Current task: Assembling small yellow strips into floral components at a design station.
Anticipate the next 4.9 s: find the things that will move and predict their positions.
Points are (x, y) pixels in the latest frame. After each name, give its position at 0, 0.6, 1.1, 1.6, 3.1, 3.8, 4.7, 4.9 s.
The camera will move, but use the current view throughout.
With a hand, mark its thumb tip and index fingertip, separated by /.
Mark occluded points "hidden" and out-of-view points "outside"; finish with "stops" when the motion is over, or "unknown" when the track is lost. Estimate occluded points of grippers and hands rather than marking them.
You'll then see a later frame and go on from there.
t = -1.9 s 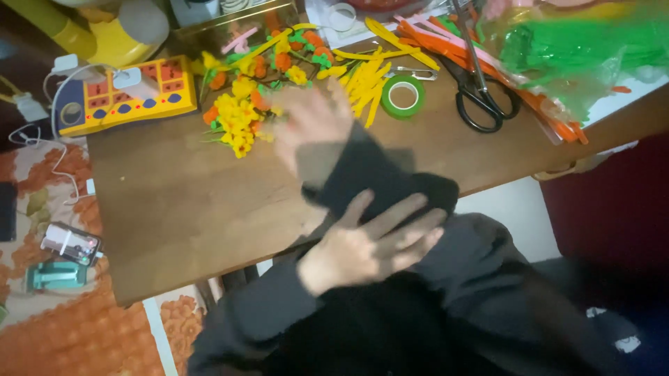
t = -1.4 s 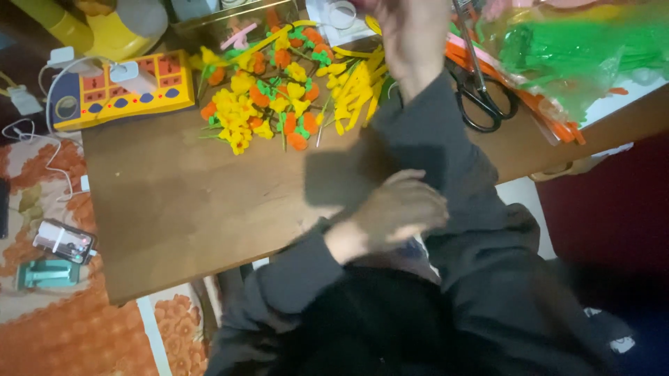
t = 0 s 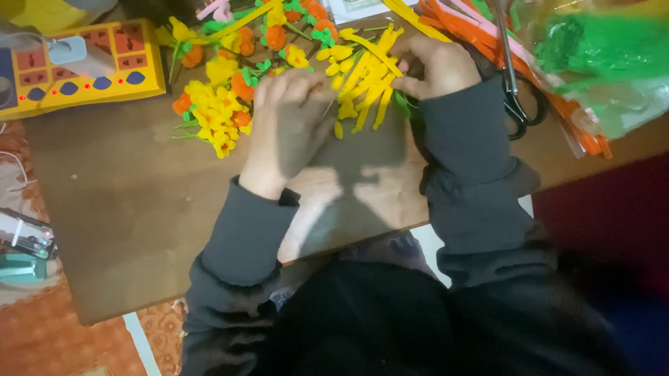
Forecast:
yellow pipe cleaner strip: (373, 50) (387, 42) (244, 82) (206, 101) (298, 96) (289, 71) (280, 50) (285, 48)
left hand: (332, 118)/(332, 94) (313, 94)/(314, 62) (226, 71)/(212, 44) (148, 64)/(142, 58) (285, 84)/(311, 89) (221, 76)/(236, 63) (212, 76)/(270, 70) (225, 78)/(272, 70)
right hand: (396, 79)/(395, 53) (415, 55)/(405, 35) (283, 97)/(270, 80) (253, 204)/(236, 188) (305, 73)/(289, 64) (325, 60)/(296, 37) (283, 43)/(273, 42) (288, 44)/(278, 40)

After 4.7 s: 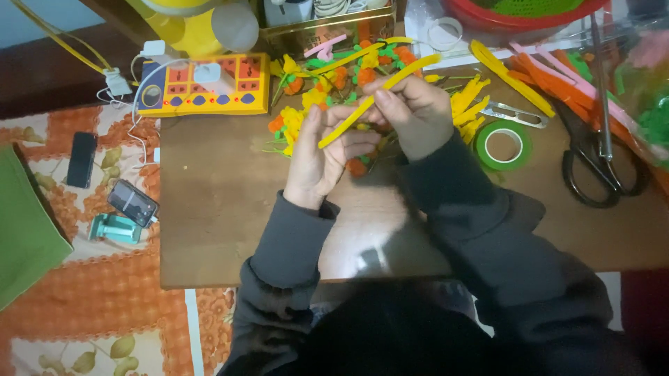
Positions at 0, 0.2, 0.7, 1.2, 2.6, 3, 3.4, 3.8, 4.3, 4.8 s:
yellow pipe cleaner strip: (374, 97) (379, 96) (390, 87) (375, 90) (353, 128) (355, 131) (360, 125) (358, 129) (361, 122) (357, 140)
left hand: (311, 109)/(359, 109) (322, 112)/(361, 110) (342, 118)/(367, 114) (353, 115)/(363, 122) (343, 116)/(360, 124) (360, 129)/(365, 117) (364, 129)/(365, 125) (360, 129)/(361, 129) (360, 129)/(359, 126) (360, 142)/(360, 145)
right hand: (377, 91)/(368, 88) (381, 91)/(373, 87) (384, 90)/(373, 88) (377, 99)/(380, 76) (373, 120)/(344, 109) (363, 123)/(348, 120) (374, 113)/(353, 112) (363, 124)/(347, 117) (367, 116)/(358, 106) (360, 137)/(348, 135)

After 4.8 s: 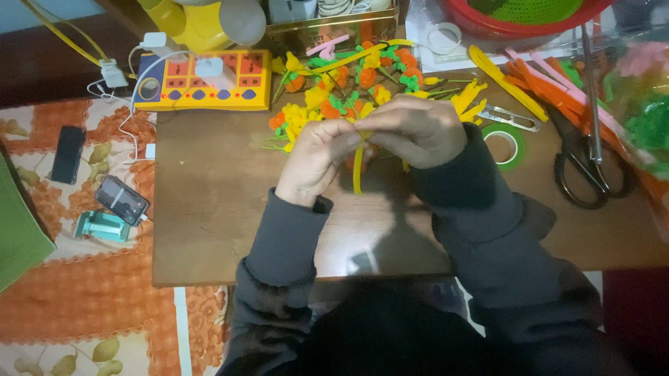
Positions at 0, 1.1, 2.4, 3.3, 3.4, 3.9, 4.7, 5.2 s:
yellow pipe cleaner strip: (363, 136) (358, 115) (369, 125) (380, 122) (373, 124) (374, 130) (318, 119) (334, 111)
left hand: (365, 138)/(365, 141) (357, 115)/(358, 118) (364, 127)/(364, 127) (369, 130)/(371, 131) (367, 134)/(369, 132) (374, 138)/(376, 136) (316, 124)/(318, 128) (329, 121)/(331, 120)
right hand: (367, 132)/(357, 129) (370, 119)/(357, 96) (373, 119)/(377, 122) (376, 118)/(383, 129) (371, 124)/(375, 121) (374, 130)/(376, 130) (318, 118)/(314, 115) (332, 109)/(332, 116)

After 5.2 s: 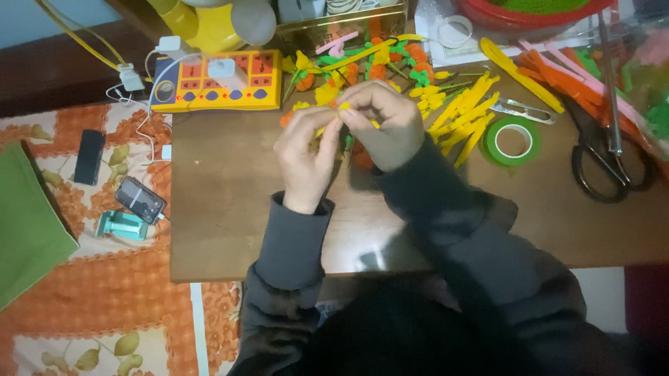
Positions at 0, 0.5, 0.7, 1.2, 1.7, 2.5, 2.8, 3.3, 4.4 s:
yellow pipe cleaner strip: (344, 109) (342, 109) (346, 110) (350, 122) (345, 119) (338, 112) (335, 108) (333, 109) (344, 116)
left hand: (339, 118)/(342, 118) (339, 116)/(342, 116) (343, 118)/(345, 117) (343, 123)/(348, 124) (333, 123)/(337, 123) (330, 117)/(334, 115) (331, 114)/(332, 107) (331, 115)/(333, 111) (336, 120)/(337, 111)
right hand: (342, 106)/(342, 113) (346, 105)/(347, 107) (350, 106)/(350, 106) (351, 120)/(345, 110) (346, 122)/(342, 108) (345, 123)/(351, 82) (342, 118)/(336, 99) (346, 112)/(337, 99) (347, 117)/(341, 106)

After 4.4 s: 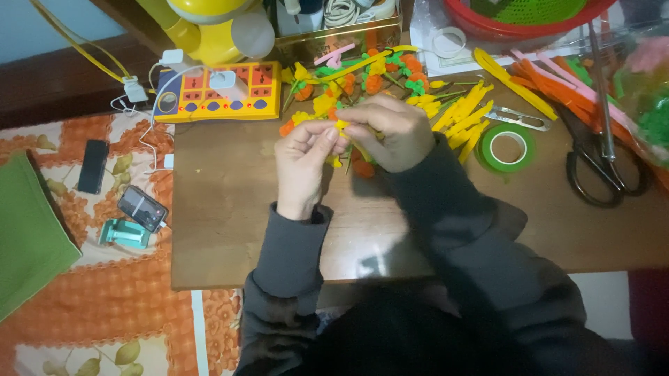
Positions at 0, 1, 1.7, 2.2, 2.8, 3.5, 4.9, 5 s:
left hand: (334, 129)/(335, 120) (322, 125)/(324, 119) (326, 128)/(327, 124) (337, 132)/(338, 127) (339, 141)/(340, 141) (347, 132)/(331, 120) (347, 128)/(337, 118) (342, 126)/(334, 118)
right hand: (343, 126)/(337, 116) (343, 125)/(341, 117) (336, 130)/(343, 105) (350, 123)/(359, 85) (335, 138)/(341, 139) (346, 119)/(345, 117) (355, 115)/(352, 104) (356, 116)/(351, 105)

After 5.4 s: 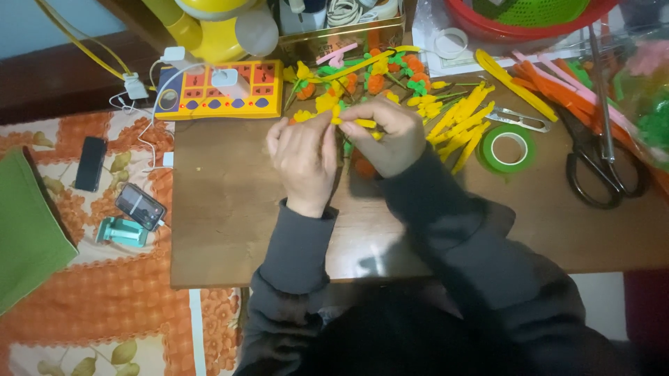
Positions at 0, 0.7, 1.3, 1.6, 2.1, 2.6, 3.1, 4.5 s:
yellow pipe cleaner strip: (338, 119) (327, 121) (333, 123) (335, 124) (340, 136) (352, 148) (358, 142) (343, 126)
left hand: (330, 123)/(331, 115) (322, 126)/(329, 122) (323, 121)/(336, 120) (325, 124)/(339, 126) (332, 136)/(346, 146) (347, 147)/(349, 160) (355, 151)/(357, 163) (341, 129)/(343, 123)
right hand: (343, 121)/(341, 115) (347, 122)/(334, 123) (353, 121)/(336, 124) (351, 120)/(339, 117) (368, 115)/(345, 119) (352, 143)/(345, 142) (347, 142)/(355, 147) (353, 127)/(342, 117)

